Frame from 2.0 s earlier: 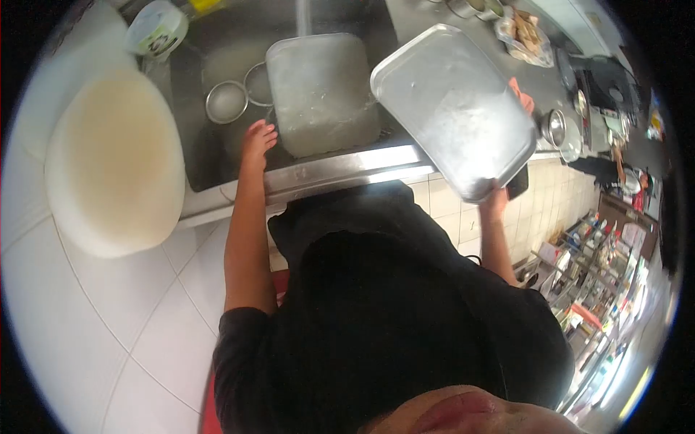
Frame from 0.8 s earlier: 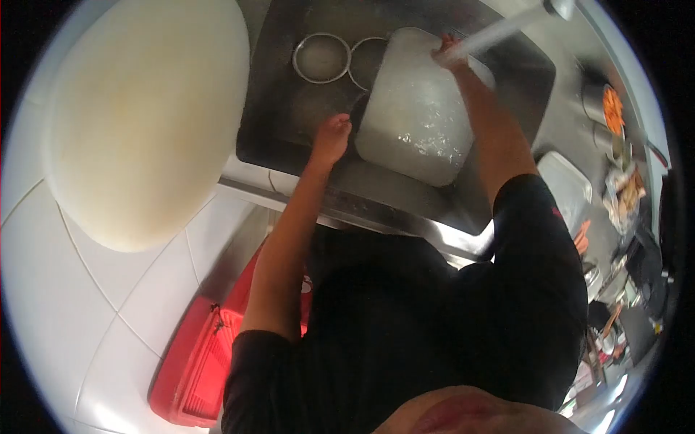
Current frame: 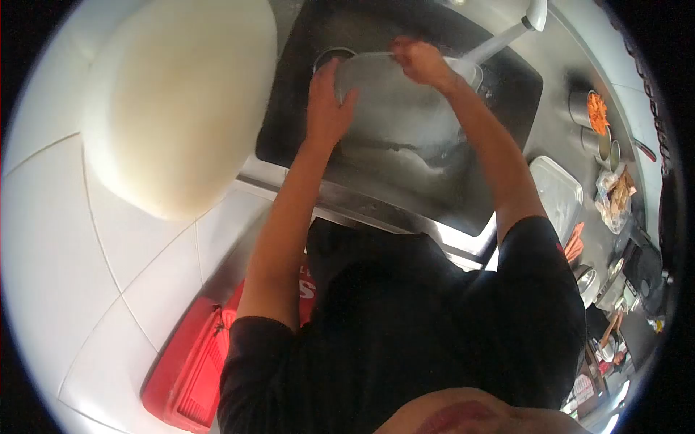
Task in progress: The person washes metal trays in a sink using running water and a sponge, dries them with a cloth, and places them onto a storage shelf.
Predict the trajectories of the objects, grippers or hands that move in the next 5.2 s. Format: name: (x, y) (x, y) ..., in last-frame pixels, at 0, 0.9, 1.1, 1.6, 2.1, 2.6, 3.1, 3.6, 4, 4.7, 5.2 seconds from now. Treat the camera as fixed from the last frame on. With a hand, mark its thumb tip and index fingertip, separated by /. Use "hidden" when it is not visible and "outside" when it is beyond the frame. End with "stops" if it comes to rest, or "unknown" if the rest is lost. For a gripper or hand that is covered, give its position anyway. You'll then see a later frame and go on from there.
metal tray with stained underside: (402, 106) (340, 95) (352, 104) (369, 112) (368, 109) (356, 112) (358, 110) (372, 114) (421, 107) (390, 122) (375, 120)
dark scrubbing sponge: hidden hidden (353, 49) (372, 110) (394, 113) (323, 74) (358, 107) (381, 155) (483, 90) (403, 92) (343, 120)
left hand: (353, 88)/(338, 63) (291, 119)/(291, 109) (303, 123)/(301, 113) (323, 133)/(320, 123) (323, 134)/(315, 115) (319, 130)/(311, 111) (320, 123)/(312, 108) (327, 106)/(314, 95) (317, 78)/(319, 84) (346, 110)/(342, 112) (321, 107)/(327, 108)
right hand: (399, 58)/(396, 54) outside (356, 50)/(350, 39) (371, 106)/(382, 97) (390, 99)/(396, 100) (322, 87)/(322, 75) (356, 109)/(363, 95) (385, 175)/(381, 155) (469, 110)/(458, 84) (400, 101)/(403, 92) (355, 133)/(347, 125)

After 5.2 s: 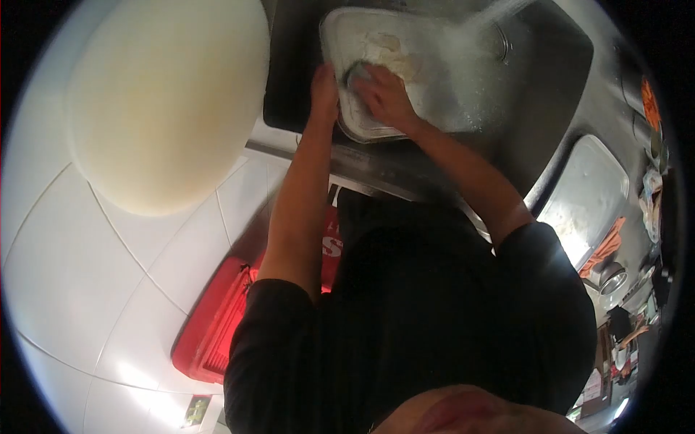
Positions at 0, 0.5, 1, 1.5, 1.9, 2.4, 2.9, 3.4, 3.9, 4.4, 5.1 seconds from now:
metal tray with stained underside: (396, 74) (393, 69) (385, 69) (394, 78) (404, 69) (389, 62) (412, 88) (540, 133) (573, 167) (524, 94) (352, 61)
dark scrubbing sponge: (356, 76) (347, 100) (399, 23) (413, 25) (434, 97) outside hidden hidden hidden hidden hidden
left hand: (331, 64)/(340, 63) (331, 64)/(335, 63) (342, 69)/(330, 66) (349, 73)/(336, 69) (363, 71)/(354, 69) (357, 85)/(355, 74) (371, 109)/(372, 95) (551, 195)/(558, 168) outside outside (211, 104)/(207, 85)
right hand: (371, 90)/(361, 82) (354, 115)/(345, 111) (397, 16)/(399, 12) (410, 30)/(413, 25) (440, 83)/(447, 79) outside outside (576, 157)/(581, 135) (607, 235)/(610, 220) (589, 145)/(576, 129) (558, 65)/(567, 54)

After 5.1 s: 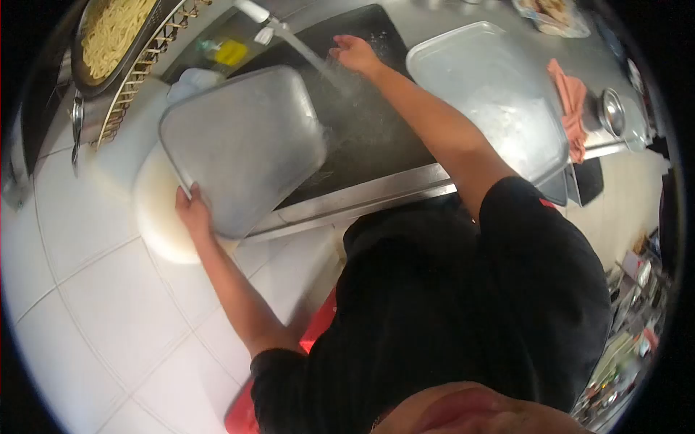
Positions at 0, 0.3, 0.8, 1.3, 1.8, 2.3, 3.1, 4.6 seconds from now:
shiny metal tray: (491, 103) (483, 115) (505, 120) (600, 172) (549, 148) (486, 173) (450, 173) (441, 179)
metal tray with stained underside: (243, 146) (229, 164) (235, 173) (274, 181) (374, 165) (459, 166) (448, 174) (448, 177)
orange cloth: (570, 106) (570, 106) (570, 106) (570, 106) (570, 106) (570, 106) (501, 138) (443, 172)
left hand: (195, 186)/(193, 181) (192, 209)/(191, 204) (191, 249)/(187, 241) (223, 292)/(216, 280) (308, 213)/(292, 200) (378, 171)/(375, 163) (383, 176)/(376, 157) (375, 171)/(365, 158)
right hand: (335, 52)/(340, 39) (530, 124)/(547, 119) (546, 173)/(547, 168) (615, 200)/(619, 191) (606, 183)/(603, 174) (544, 145)/(546, 144) (506, 147)/(493, 139) (385, 208)/(393, 203)

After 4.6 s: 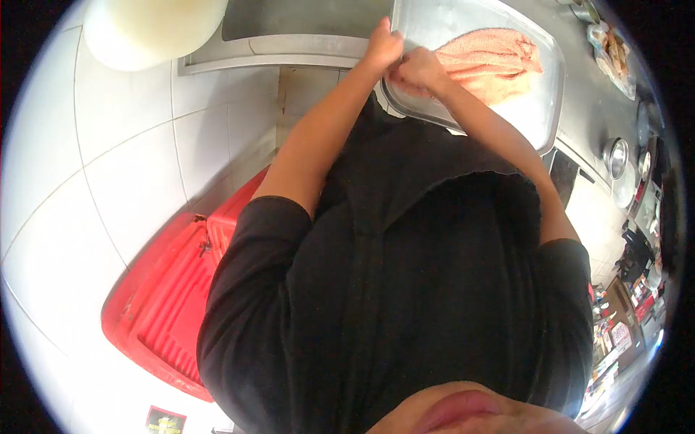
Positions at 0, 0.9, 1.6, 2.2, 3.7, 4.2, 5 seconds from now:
shiny metal tray: (478, 71) (482, 62) (481, 58) (490, 60) outside (505, 7) (576, 228)
metal tray with stained underside: (472, 81) (479, 69) (479, 62) (487, 65) (527, 11) (504, 23) (573, 230)
orange cloth: (483, 65) (492, 46) (509, 51) (509, 54) (577, 123) stops
left hand: (398, 33)/(390, 20) (396, 34)/(395, 21) (396, 33)/(395, 21) (402, 33)/(400, 19) outside (332, 13)/(321, 9) (594, 120)/(585, 104)
right hand: (393, 71)/(402, 73) (432, 23)/(435, 12) (510, 28)/(507, 12) (544, 46)/(546, 38) unknown

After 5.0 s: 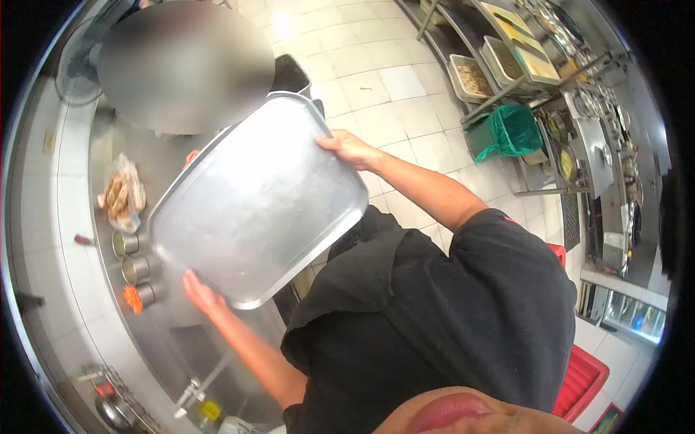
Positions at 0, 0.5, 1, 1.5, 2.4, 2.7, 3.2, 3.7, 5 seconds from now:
shiny metal tray: (256, 197) (364, 95) (383, 59) (428, 28) outside (461, 0) (457, 8) (455, 7) hidden
metal tray with stained underside: (261, 201) (364, 95) (383, 58) (428, 27) outside outside (458, 8) (455, 7) hidden
left hand: (188, 272)/(188, 268) (241, 178)/(241, 176) (281, 164)/(283, 164) (275, 80)/(276, 82) (312, 23)/(311, 27) outside outside outside (410, 72)/(413, 76)
right hand: (315, 141)/(308, 146) (419, 112)/(412, 113) (408, 87)/(406, 86) (437, 57)/(438, 57) (459, 12)/(462, 13) (464, 11)/(465, 11) (466, 17)/(464, 17) (437, 7)/(435, 9) (351, 3)/(347, 5)

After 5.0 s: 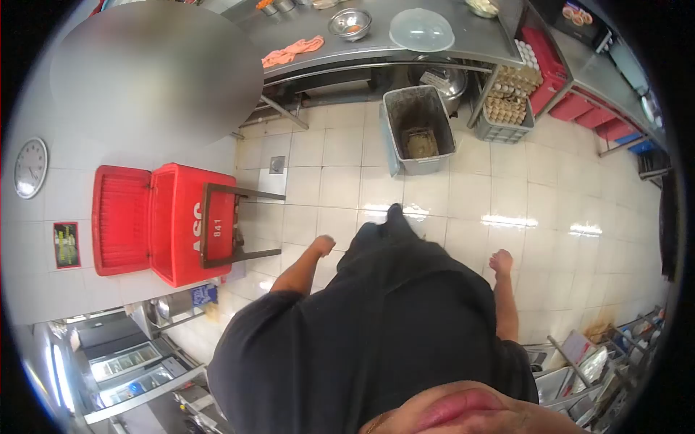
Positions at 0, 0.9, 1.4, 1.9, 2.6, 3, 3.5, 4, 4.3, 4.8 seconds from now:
orange cloth: (292, 51) (292, 51) (292, 51) (292, 51) (292, 51) (281, 54) (228, 70) (312, 20) (328, 21) (240, 40)
small steel bowl with orange scrap: (350, 24) (350, 24) (339, 20) (248, 43) (200, 58) stops
left hand: (336, 244)/(334, 246) (279, 203)/(282, 204) (258, 194)/(260, 195) (248, 171)/(251, 173) (224, 157)/(226, 158) (224, 144)/(226, 145) (222, 134)/(224, 135) (225, 127)/(227, 128) (223, 112)/(226, 113) (222, 142)/(225, 143)
right hand: (495, 255)/(495, 250) (378, 67)/(379, 71) (348, 22)/(358, 25) (263, 43)/(266, 44) (238, 48)/(248, 43) (272, 42)/(282, 37) (222, 60)/(221, 56) (300, 12)/(310, 10) (314, 14)/(327, 12) (234, 39)/(233, 37)

